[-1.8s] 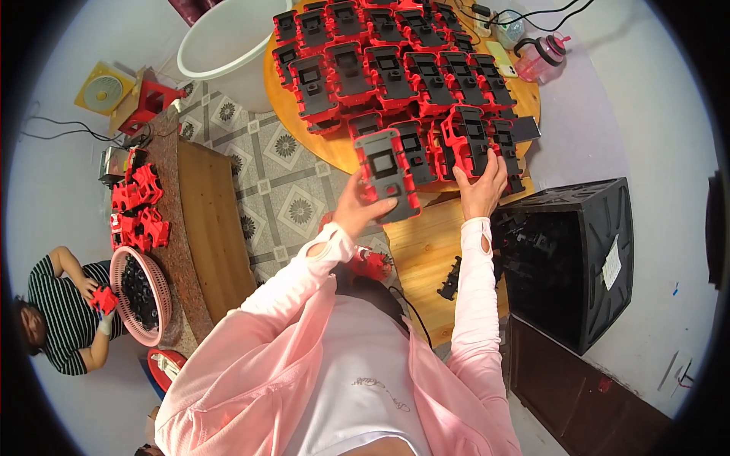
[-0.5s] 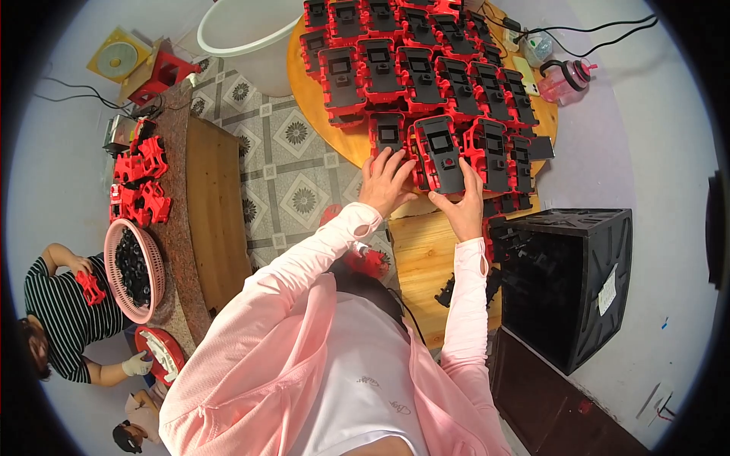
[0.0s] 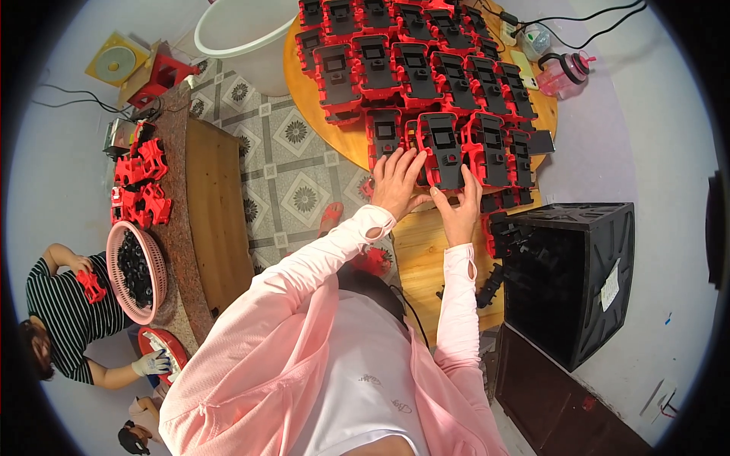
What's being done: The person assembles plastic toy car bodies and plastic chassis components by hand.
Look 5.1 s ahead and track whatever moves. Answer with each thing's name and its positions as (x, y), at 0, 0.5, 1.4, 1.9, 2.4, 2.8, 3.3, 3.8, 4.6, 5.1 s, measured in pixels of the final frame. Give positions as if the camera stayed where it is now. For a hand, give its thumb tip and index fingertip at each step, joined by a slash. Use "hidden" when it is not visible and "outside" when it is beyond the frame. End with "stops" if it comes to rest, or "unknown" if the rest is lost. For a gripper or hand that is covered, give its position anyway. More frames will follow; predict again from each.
red toy car body with black chassis: (497, 234) (497, 234) (497, 234) (497, 234) (497, 234) (497, 234) (498, 236) (458, 250) (407, 267) (428, 269)
red toy car body with black chassis: hidden hidden hidden hidden (484, 199) (484, 199) (484, 199) (484, 199) (462, 224) (535, 198)
left hand: (428, 197)/(424, 153) (422, 187)/(425, 148) (425, 185)/(427, 144) (426, 182)/(430, 143) (425, 199)/(419, 160) (414, 282)/(429, 259) (424, 289)/(434, 269) (455, 245)/(430, 214) (403, 270)/(388, 244) (418, 271)/(414, 231)
right hand: (433, 189)/(465, 164) (431, 193)/(456, 182) (451, 184)/(490, 180) (449, 188)/(484, 182) (463, 274)/(474, 275) (448, 283)/(467, 286) (494, 246)/(498, 251) (457, 261)/(456, 264) (455, 238)/(476, 232) (522, 225)/(548, 214)

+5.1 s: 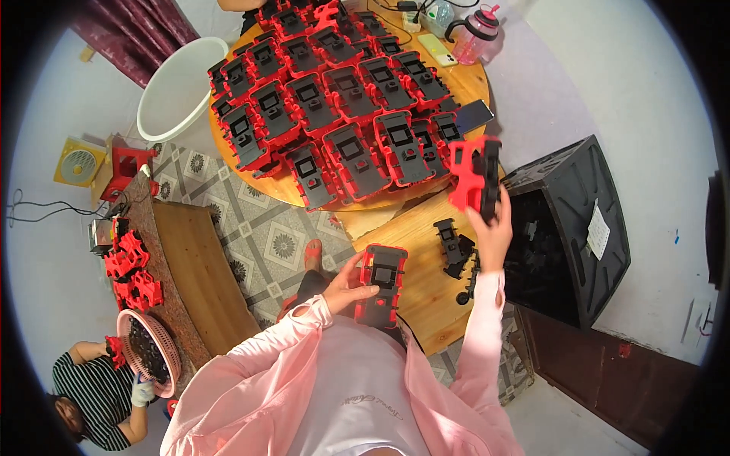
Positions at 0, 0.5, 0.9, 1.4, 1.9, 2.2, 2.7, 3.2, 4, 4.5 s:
red toy car body with black chassis: (381, 285) (353, 279) (344, 267) (310, 174) (310, 167) (311, 164) (311, 166) (311, 166) (311, 166) hidden
red toy car body with black chassis: (476, 177) (444, 135) (442, 134) (442, 136) (442, 136) (442, 136) (442, 136) (442, 136) hidden hidden
left hand: (376, 288)/(367, 251) (350, 281)/(337, 246) (337, 268)/(321, 236) (303, 173)/(299, 166) (302, 163)/(302, 156) (301, 164)/(293, 158) (321, 256)/(312, 242) (320, 304)/(326, 292) (290, 323)/(300, 311) (337, 299)/(346, 290)
right hand: (471, 210)/(498, 187) (441, 164)/(467, 134) (443, 157)/(466, 135) (455, 173)/(476, 156) (428, 220)/(443, 202) (414, 229)/(427, 211) (344, 285)/(346, 272) (301, 299)/(304, 288) (320, 328)/(327, 320) (380, 319)/(384, 314)

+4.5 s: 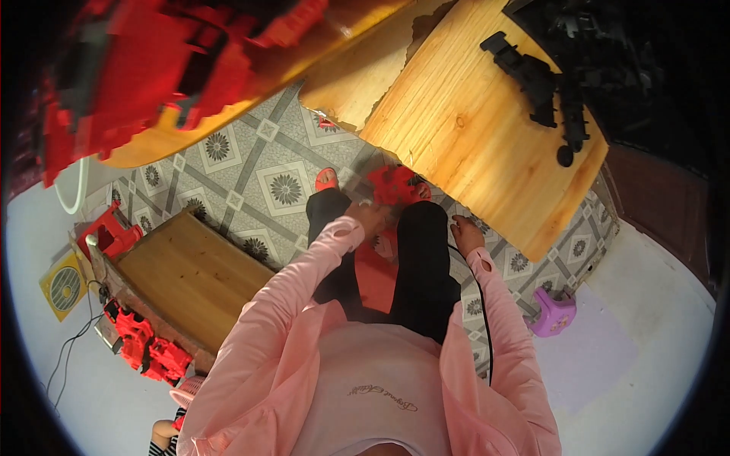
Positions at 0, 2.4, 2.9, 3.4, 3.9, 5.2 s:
red toy car body: hidden (344, 187) (296, 165) (305, 173) (304, 208) (382, 246)
red toy car body: hidden (517, 214) (540, 177) stops
red toy car body: hidden (535, 195) (514, 127) stops
black plastic chassis: hidden (396, 133) (396, 133) (402, 173) (410, 235) (458, 195)
left hand: (380, 230)/(386, 211) (332, 232)/(332, 180) (278, 181)/(294, 152) (271, 192)/(308, 141) (269, 209)/(311, 188) (343, 232)/(372, 212)
right hand: (450, 226)/(452, 217) (501, 241)/(516, 223) (385, 192)/(386, 182) (385, 154)/(383, 147) (442, 246)/(438, 243) (458, 227)/(459, 214)

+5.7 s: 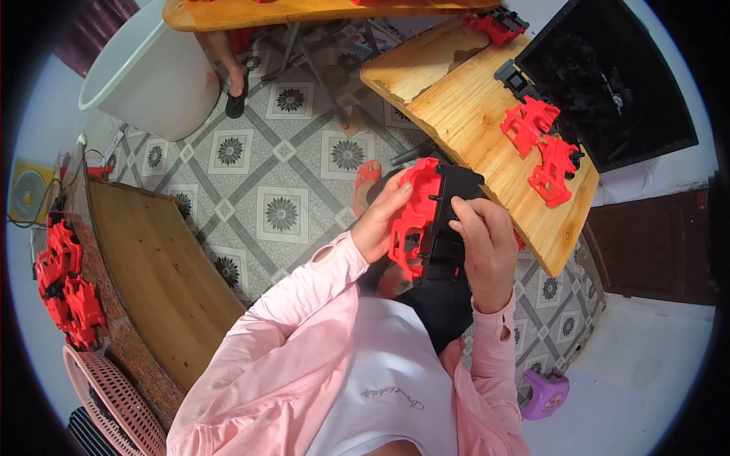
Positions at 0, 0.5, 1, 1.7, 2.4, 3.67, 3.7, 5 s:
red toy car body: (415, 219) (430, 218) (435, 220) (428, 228) (427, 240) (475, 86) (478, 85) (482, 86)
red toy car body: (554, 171) (554, 171) (554, 171) (554, 171) (554, 171) (554, 171) (554, 171) (455, 257)
black plastic chassis: (451, 222) (441, 219) (445, 220) (424, 232) (426, 239) (465, 79) (467, 79) (489, 79)
left hand: (406, 181)/(421, 167) (411, 181)/(419, 157) (413, 184)/(424, 159) (429, 195)/(423, 144) (427, 205)/(435, 181) (482, 92)/(442, 73) (484, 89)/(440, 70) (453, 254)/(467, 228)
right hand: (456, 224)/(461, 200) (448, 221)/(450, 198) (450, 223)/(453, 201) (475, 193)/(468, 176) (441, 204)/(436, 177) (554, 199)/(570, 198) (551, 196)/(568, 194) (570, 152)/(575, 150)

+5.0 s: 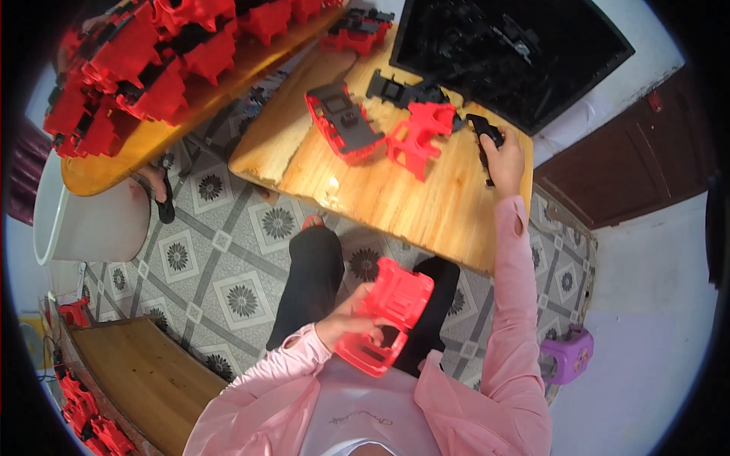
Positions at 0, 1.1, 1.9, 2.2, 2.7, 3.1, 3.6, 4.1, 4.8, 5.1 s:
red toy car body: (343, 123) (343, 123) (343, 123) (343, 123) (343, 123) (343, 123) (343, 123) (343, 123) (339, 104) (340, 95)
red toy car body: (384, 316) (368, 299) (380, 336) (353, 299) (353, 297) (354, 299) (369, 306) (329, 272) (300, 140) (321, 125)
black plastic chassis: (347, 115) (347, 115) (347, 115) (347, 115) (347, 115) (347, 115) (347, 115) (347, 115) (343, 95) (344, 86)
black plastic chassis: (487, 142) (500, 218) (417, 272) (413, 266) (377, 309) (367, 310) (367, 315) (328, 277) (302, 134) (323, 117)
left hand: (372, 324)/(387, 283) (345, 299)/(355, 262) (301, 304)/(365, 296) (331, 314)/(321, 266) (334, 282)/(341, 252) (334, 288)/(333, 248) (362, 302)/(344, 249) (345, 299)/(301, 238) (308, 133)/(289, 124) (329, 118)/(276, 129)
right hand: (488, 137)/(493, 131) (501, 228)/(505, 210) (428, 280)/(424, 264) (422, 275)/(422, 258) (398, 327)/(390, 313) (382, 331)/(373, 319) (375, 273)/(370, 246) (366, 297)/(364, 251) (360, 126)/(364, 84) (381, 105)/(386, 68)

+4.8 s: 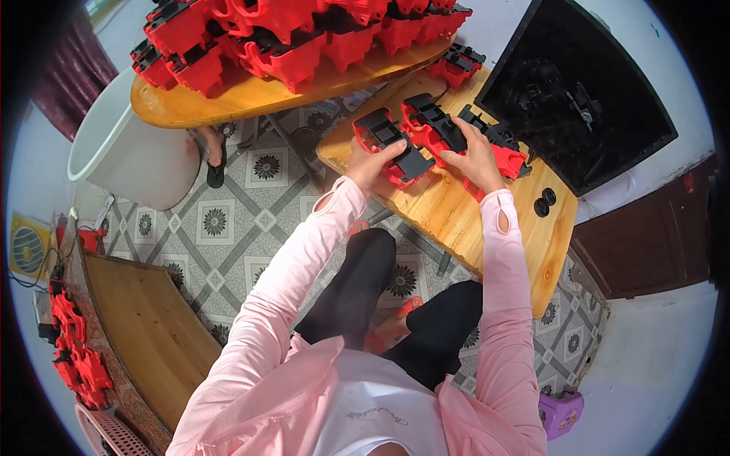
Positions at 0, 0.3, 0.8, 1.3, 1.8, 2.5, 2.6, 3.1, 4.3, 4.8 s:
red toy car body: (391, 148) (410, 140) stops
red toy car body: (505, 166) (505, 166) (498, 189) (480, 193) (482, 218) (463, 287) (461, 290) (446, 320) (416, 279) (367, 194)
black plastic chassis: (395, 144) (414, 134) stops
black plastic chassis: (478, 123) (478, 123) (478, 123) (479, 128) (542, 214) (475, 290) (473, 291) (451, 314) (417, 269) (371, 187)
left hand: (404, 144)/(381, 131) (422, 137)/(365, 132) (430, 200)/(403, 171) (485, 231)/(468, 189) (456, 220)/(456, 202) (438, 280)/(454, 247) (437, 282)/(454, 247) (425, 304)/(448, 253) (408, 257)/(394, 222) (387, 201)/(347, 171)
right hand: (446, 152)/(457, 117) (467, 139)/(478, 108) (503, 181)/(506, 175) (494, 142)/(494, 133) (545, 234)/(552, 218) (508, 291)/(499, 274) (505, 292)/(496, 276) (474, 313)/(472, 264) (425, 308)/(440, 264) (453, 197)/(482, 169)

